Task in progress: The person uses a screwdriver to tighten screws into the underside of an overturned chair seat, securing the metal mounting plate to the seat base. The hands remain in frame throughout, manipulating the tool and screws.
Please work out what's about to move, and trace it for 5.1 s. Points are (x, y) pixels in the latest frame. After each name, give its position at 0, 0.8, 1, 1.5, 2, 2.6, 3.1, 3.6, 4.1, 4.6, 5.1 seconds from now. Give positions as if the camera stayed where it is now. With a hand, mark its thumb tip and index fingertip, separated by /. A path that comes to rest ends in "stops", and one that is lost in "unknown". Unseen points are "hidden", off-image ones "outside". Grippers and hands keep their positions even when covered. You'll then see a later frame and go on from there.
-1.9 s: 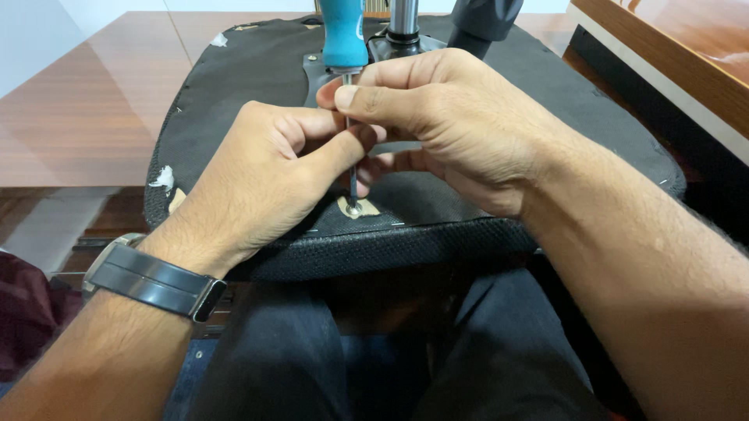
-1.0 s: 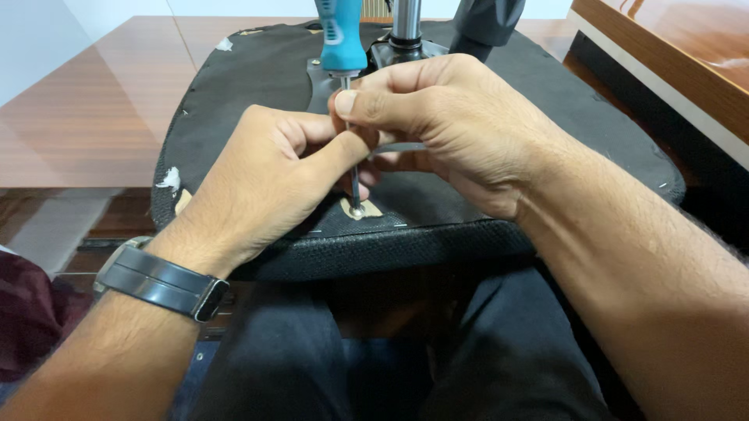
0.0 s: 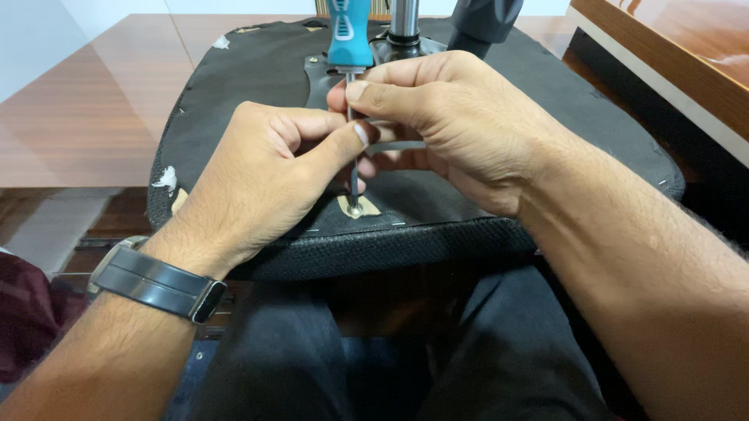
left hand: (366, 132)/(379, 149) (371, 137)/(374, 161) (366, 132)/(381, 149) (367, 133)/(380, 154) (370, 137)/(374, 162) (370, 138)/(376, 162) (368, 132)/(380, 154) (364, 132)/(378, 156) (370, 132)/(378, 162) (374, 136)/(377, 159) (370, 137)/(368, 165)

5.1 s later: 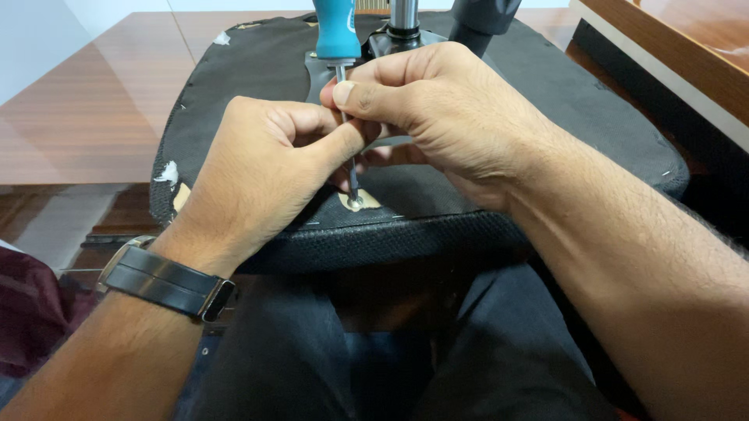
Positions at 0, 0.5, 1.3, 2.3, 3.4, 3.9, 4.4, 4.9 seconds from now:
teal-handled screwdriver: (339, 70) (350, 70) (342, 71) (359, 70) (359, 70) (356, 72) (360, 70) (366, 70)
left hand: (366, 131)/(364, 159) (367, 130)/(365, 161) (370, 129)/(376, 158) (371, 138)/(377, 160) (368, 134)/(378, 157) (373, 134)/(383, 158) (370, 138)/(377, 160) (373, 136)/(376, 162)
right hand: (345, 95)/(329, 114) (340, 95)/(350, 115) (346, 89)/(335, 118) (364, 81)/(351, 109) (360, 82)/(346, 117) (359, 85)/(338, 106) (353, 90)/(356, 118) (348, 87)/(355, 116)

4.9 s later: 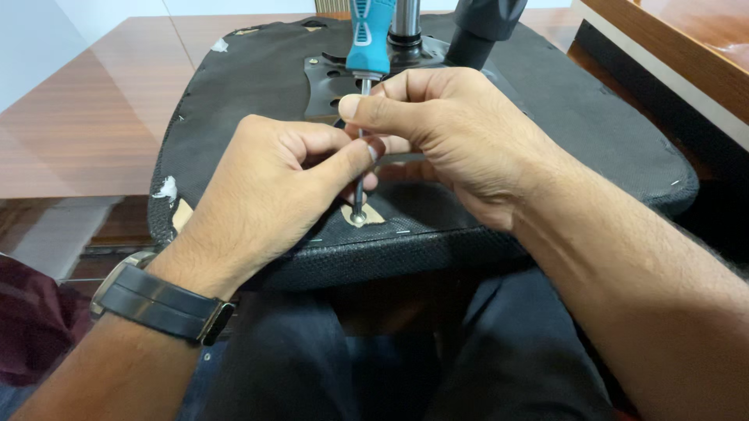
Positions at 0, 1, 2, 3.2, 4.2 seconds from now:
teal-handled screwdriver: (366, 83) (354, 82) stops
right hand: (349, 101)/(356, 128) (349, 105)/(341, 137) (354, 98)/(343, 125) stops

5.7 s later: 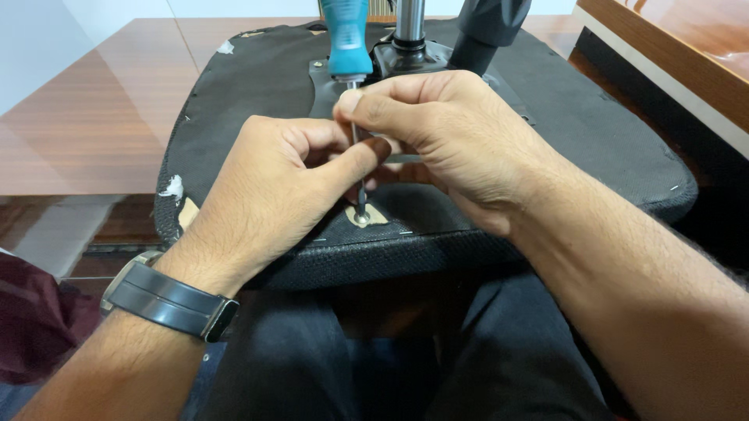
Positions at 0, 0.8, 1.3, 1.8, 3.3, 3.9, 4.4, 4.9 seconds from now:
right hand: (351, 104)/(337, 131) (351, 108)/(350, 136) (349, 106)/(349, 133) (358, 102)/(342, 125) (351, 107)/(340, 135) (346, 103)/(355, 132) (350, 107)/(351, 133) (353, 104)/(340, 130)

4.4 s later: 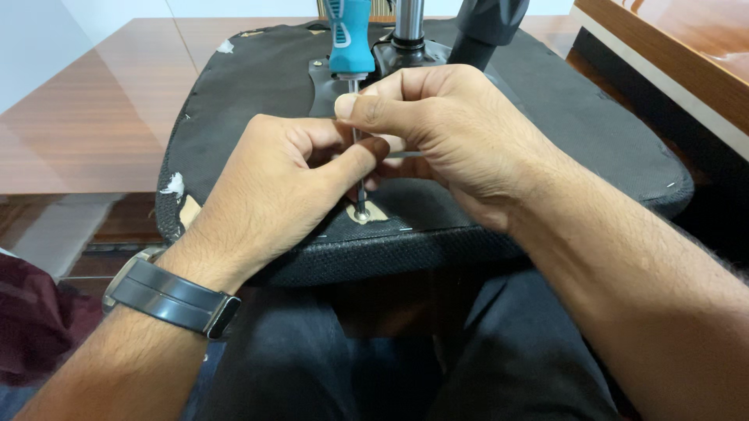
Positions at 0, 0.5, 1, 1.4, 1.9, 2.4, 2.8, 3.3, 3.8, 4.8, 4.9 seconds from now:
left hand: (377, 148)/(383, 164) (375, 147)/(376, 174) (378, 149)/(379, 174) (374, 150)/(375, 178) (377, 146)/(383, 164) (377, 148)/(377, 172) (377, 145)/(379, 176) (375, 150)/(381, 173) (374, 152)/(378, 176) (373, 155)/(373, 182) (372, 155)/(372, 180)
right hand: (349, 104)/(351, 131) (352, 101)/(339, 128) (354, 102)/(339, 131) (350, 102)/(344, 136) (347, 106)/(345, 135) (352, 105)/(339, 130) (353, 105)/(334, 127) (350, 105)/(328, 125) (347, 109)/(343, 134) (365, 103)/(334, 120) (362, 103)/(340, 122)

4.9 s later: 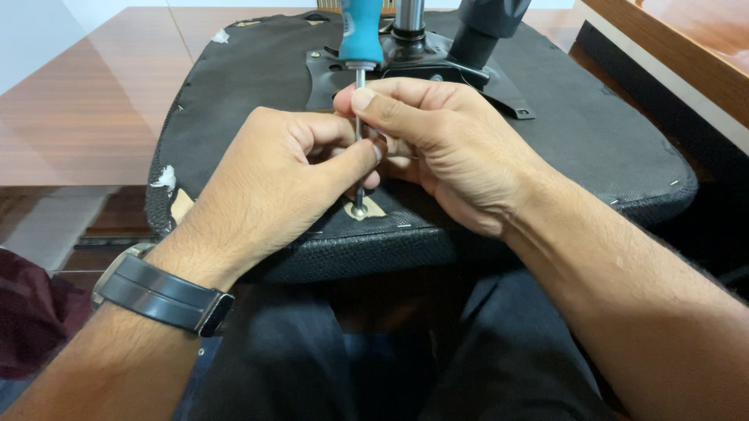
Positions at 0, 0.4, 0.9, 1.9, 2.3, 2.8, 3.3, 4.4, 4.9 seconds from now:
left hand: (373, 149)/(373, 175) (375, 152)/(380, 174) (379, 147)/(384, 177) (375, 150)/(381, 169) (378, 154)/(387, 164) (380, 152)/(386, 165) (379, 149)/(382, 174) (383, 139)/(392, 163) (382, 143)/(387, 169)

